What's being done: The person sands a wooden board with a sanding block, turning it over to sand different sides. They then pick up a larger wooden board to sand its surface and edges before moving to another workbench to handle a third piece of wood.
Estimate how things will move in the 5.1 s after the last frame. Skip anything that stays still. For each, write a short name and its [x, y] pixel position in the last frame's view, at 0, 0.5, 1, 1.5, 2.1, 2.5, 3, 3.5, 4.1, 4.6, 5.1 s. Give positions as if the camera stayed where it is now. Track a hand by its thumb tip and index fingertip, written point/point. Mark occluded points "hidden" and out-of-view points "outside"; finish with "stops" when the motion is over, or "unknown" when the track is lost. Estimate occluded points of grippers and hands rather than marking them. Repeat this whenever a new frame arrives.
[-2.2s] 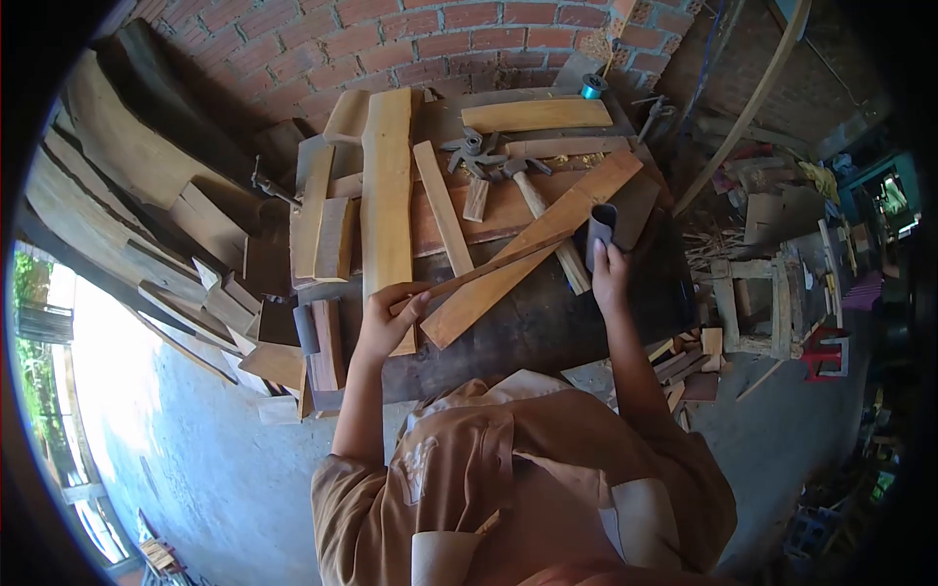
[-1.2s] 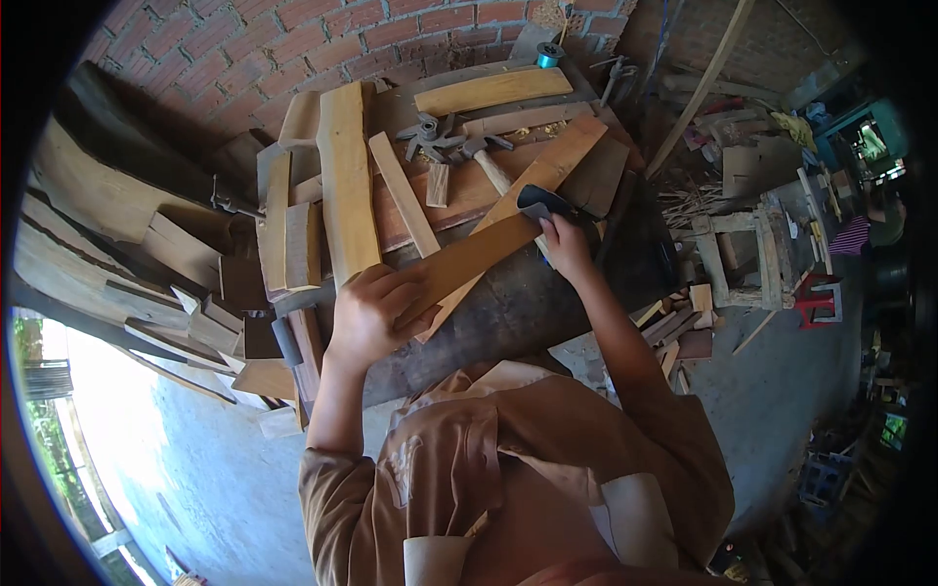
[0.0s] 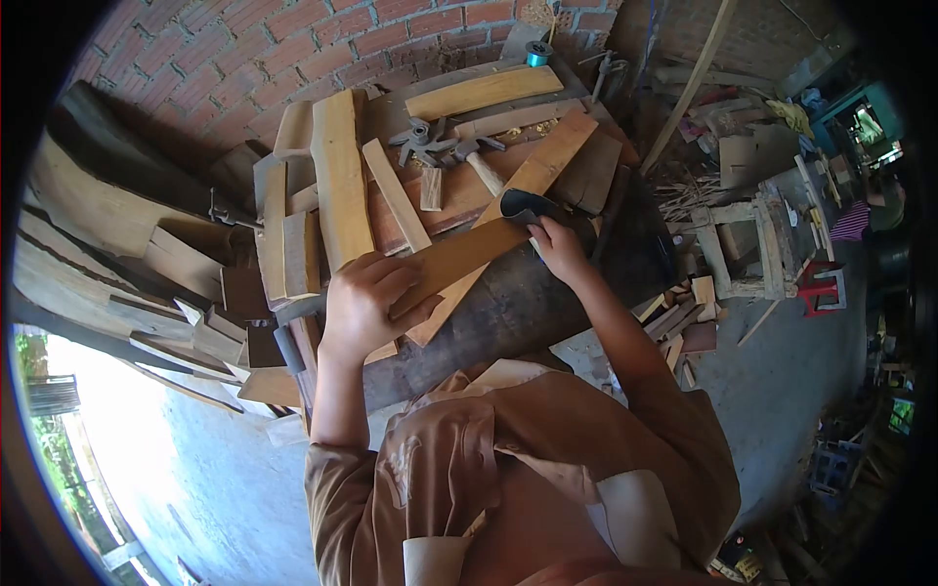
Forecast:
short thin wooden board: [457, 258] [430, 256] [427, 254] [420, 264] [441, 255] [438, 251] [432, 243] [442, 237] [449, 235] [449, 238] [454, 244]
curled dark sandpaper sheet: [528, 207] [525, 221] [533, 194] [446, 233] [496, 183] [485, 199] [499, 181] [521, 177] [512, 177] [509, 179] [482, 188]
left hand: [432, 299]/[417, 274] [363, 257]/[359, 244] [380, 281]/[384, 265] [404, 290]/[400, 263] [422, 292]/[414, 266] [419, 284]/[412, 260] [409, 276]/[402, 255] [416, 266]/[407, 247] [430, 258]/[418, 241] [430, 262]/[418, 245] [449, 270]/[436, 249]
right hand: [526, 228]/[535, 232] [521, 244]/[526, 244] [526, 221]/[526, 192] [461, 265]/[443, 245] [494, 213]/[493, 208] [496, 225]/[497, 225] [505, 209]/[512, 217] [525, 193]/[529, 202] [518, 196]/[521, 204] [517, 198]/[521, 201] [499, 210]/[498, 212]

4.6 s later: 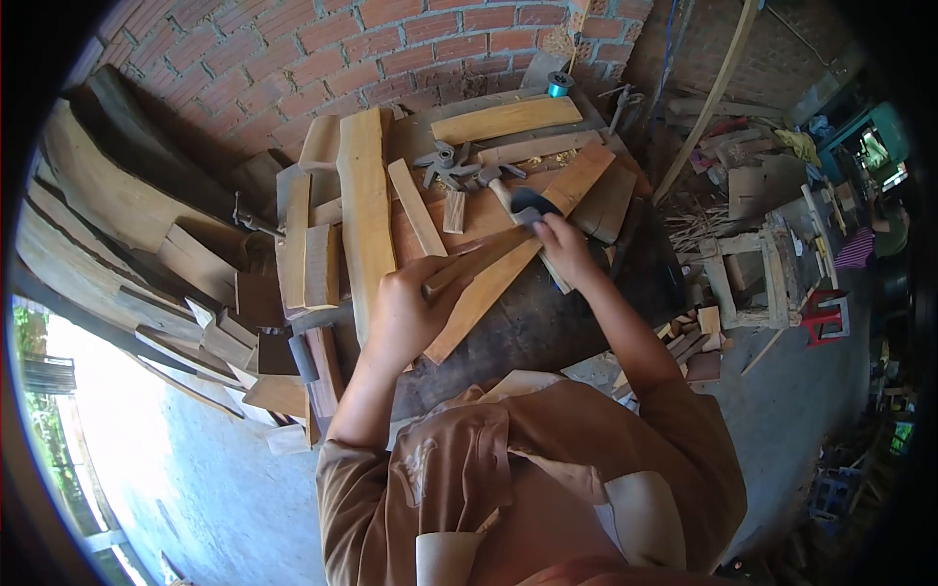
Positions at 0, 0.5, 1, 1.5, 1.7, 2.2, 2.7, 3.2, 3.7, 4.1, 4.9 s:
short thin wooden board: [481, 259] [485, 265] [470, 262] [483, 270] [488, 267] [489, 267] [490, 277] [473, 279] [452, 273] [372, 295] [292, 294]
curled dark sandpaper sheet: [532, 207] [509, 214] [484, 224] [470, 230] [535, 210] [538, 214] [533, 226] [516, 235] [574, 234] [523, 230] [504, 241]
left hand: [462, 280]/[450, 263] [480, 289]/[467, 269] [467, 274]/[455, 257] [473, 290]/[467, 265] [462, 297]/[458, 274] [465, 304]/[460, 278] [465, 307]/[463, 283] [452, 304]/[450, 283] [420, 311]/[411, 295] [289, 342]/[317, 336] [274, 356]/[289, 342]
right hand: [539, 225]/[542, 228] [524, 236]/[523, 238] [502, 262]/[507, 262] [496, 251]/[504, 249] [542, 222]/[546, 229] [546, 226]/[549, 233] [540, 243]/[547, 248] [530, 258]/[535, 260] [584, 230]/[583, 231] [528, 229]/[529, 230] [506, 251]/[510, 247]

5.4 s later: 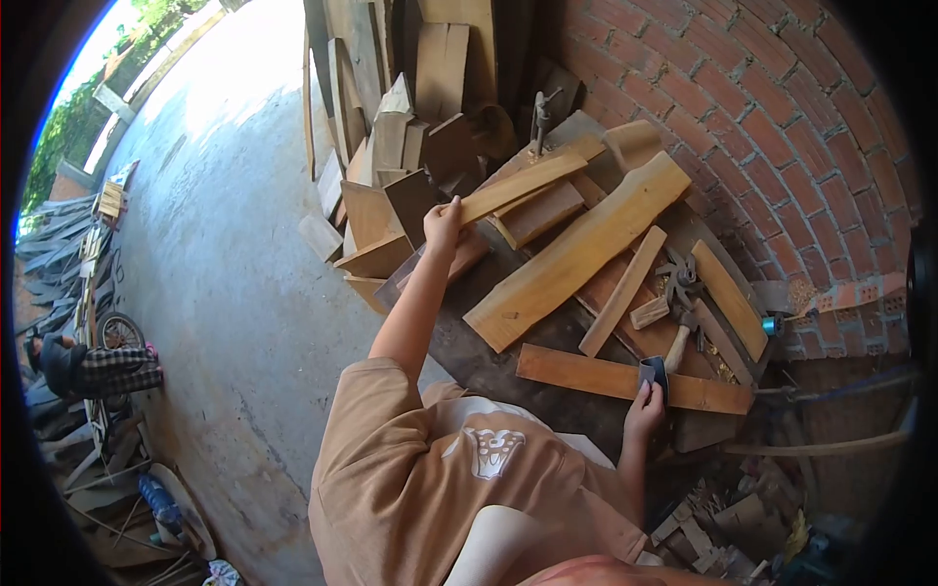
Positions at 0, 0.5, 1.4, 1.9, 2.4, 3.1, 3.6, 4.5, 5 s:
short thin wooden board: [520, 185] [540, 172] stops
curled dark sandpaper sheet: [652, 375] [654, 376] [665, 391] [666, 460] [664, 468] [648, 505] [674, 495] [715, 411] [714, 413]
long orange-brown board: [630, 381] [630, 381] [630, 381] [655, 383] [655, 386] [678, 413] stops
wide yellow wavy-edged plank: [583, 249] [583, 249] [583, 249] [583, 249] [583, 249] [583, 249] [583, 249] [592, 243] [595, 232]
left hand: [458, 197]/[460, 207] [493, 192]/[485, 194] [529, 357]/[539, 302] [552, 388]/[588, 349] [584, 433]/[577, 414] [635, 486]/[622, 454] [626, 480]/[623, 450] [516, 355]/[495, 325] [526, 334]/[515, 282]
right hand: [646, 383]/[650, 383] [646, 383]/[648, 383] [662, 400]/[664, 398] [666, 470]/[666, 469] [668, 477]/[665, 477] [660, 515]/[652, 509] [686, 504]/[677, 501] [722, 426]/[725, 417] [687, 459]/[689, 448]

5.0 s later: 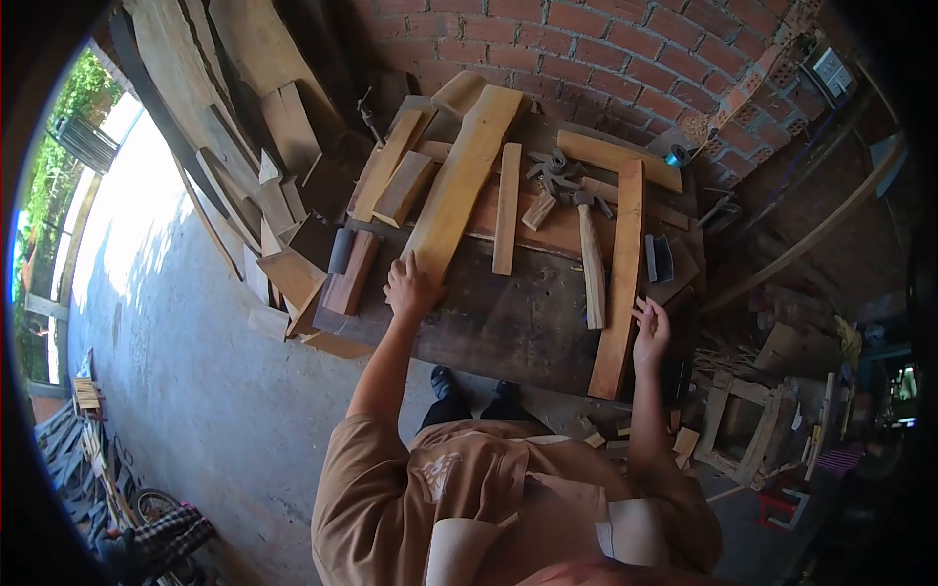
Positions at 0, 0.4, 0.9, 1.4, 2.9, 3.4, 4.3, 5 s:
wide yellow wavy-edged plank: [462, 179] [461, 197] [480, 241] [504, 258] [504, 266] [464, 286] [423, 281] [417, 275]
thick short wood block: [405, 189] [405, 189] [405, 189] [408, 181] [622, 227] stops
left hand: [442, 287]/[407, 250] [452, 315]/[406, 273] [427, 309]/[406, 279] [410, 215]/[382, 184] [592, 261]/[582, 243] [423, 361]/[449, 375] [375, 361]/[385, 373] [371, 276]/[338, 246]
right hand: [651, 308]/[649, 298] [544, 299]/[539, 293] [478, 279]/[481, 283] [515, 315]/[523, 321] [517, 328]/[524, 337] [480, 330]/[488, 344] [425, 330]/[439, 342] [463, 348]/[464, 355]

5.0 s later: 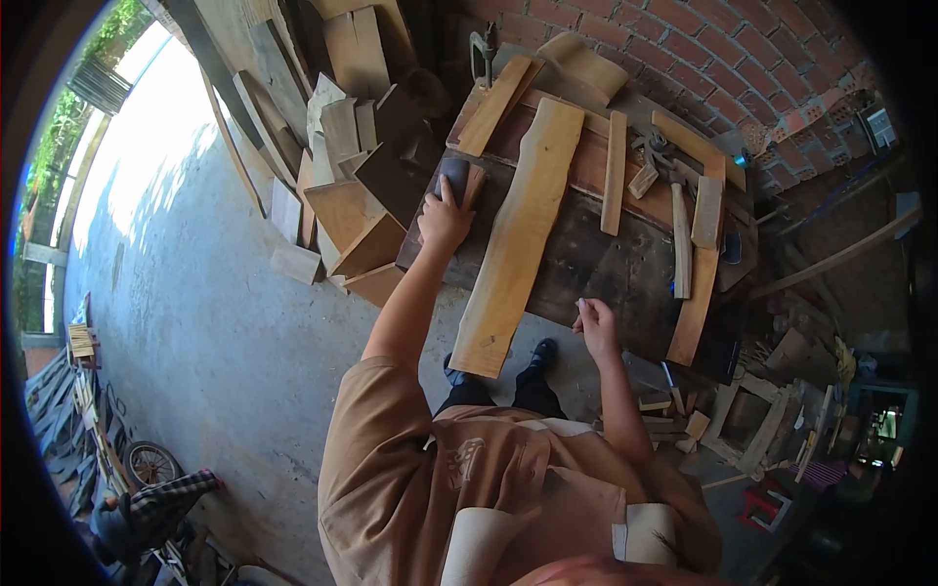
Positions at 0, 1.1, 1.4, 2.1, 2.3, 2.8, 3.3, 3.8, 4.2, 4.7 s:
reddish sanding block with sandpaper: [459, 190] [502, 282] [505, 283] [506, 298] stops
left hand: [476, 215]/[441, 177] [519, 292]/[479, 261] [522, 298]/[489, 265] [487, 305]/[481, 288] [507, 319]/[486, 290] [367, 559]/[407, 510] [456, 515]/[540, 459] [562, 492]/[641, 433] [557, 514]/[643, 449] outside/[529, 545]
right hand: [579, 301]/[575, 309] [527, 286]/[531, 291] [529, 290]/[535, 294] [523, 283]/[545, 247] [511, 278]/[521, 237] [508, 286]/[515, 246] [538, 278]/[549, 246] [703, 296]/[709, 290] [730, 285]/[738, 280] [585, 312]/[584, 265]

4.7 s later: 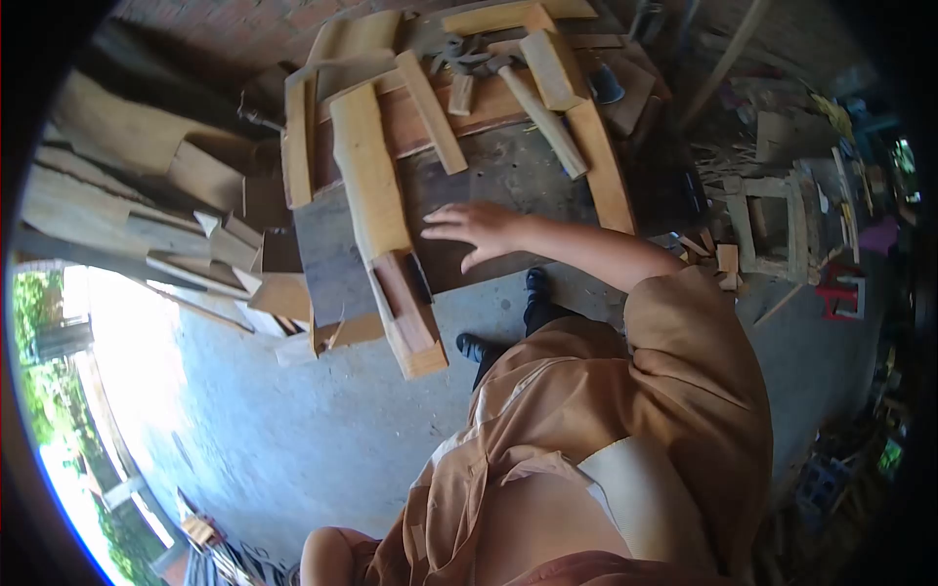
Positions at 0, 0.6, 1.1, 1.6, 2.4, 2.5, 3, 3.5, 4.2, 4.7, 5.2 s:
reddish sanding block with sandpaper: [406, 300] [406, 300] [405, 296] [392, 278] [393, 265] [394, 263] [414, 312] [413, 298] [410, 288] [371, 130] [343, 117]
left hand: outside/[345, 558] outside [445, 354]/[378, 319] [409, 327]/[366, 306] [411, 291]/[365, 289] [410, 292]/[366, 289] [441, 352]/[395, 342] [431, 331]/[391, 320] [434, 328]/[388, 310] [392, 157]/[349, 146] [370, 145]/[321, 132]
right hand: [465, 269]/[427, 234] [401, 277]/[376, 296] [384, 255]/[401, 230] [396, 259]/[411, 264] [395, 268]/[398, 236] [397, 263]/[402, 226] [391, 327]/[394, 282] [397, 322]/[408, 267] [389, 306]/[391, 258] [355, 148]/[362, 107] [326, 131]/[341, 87]

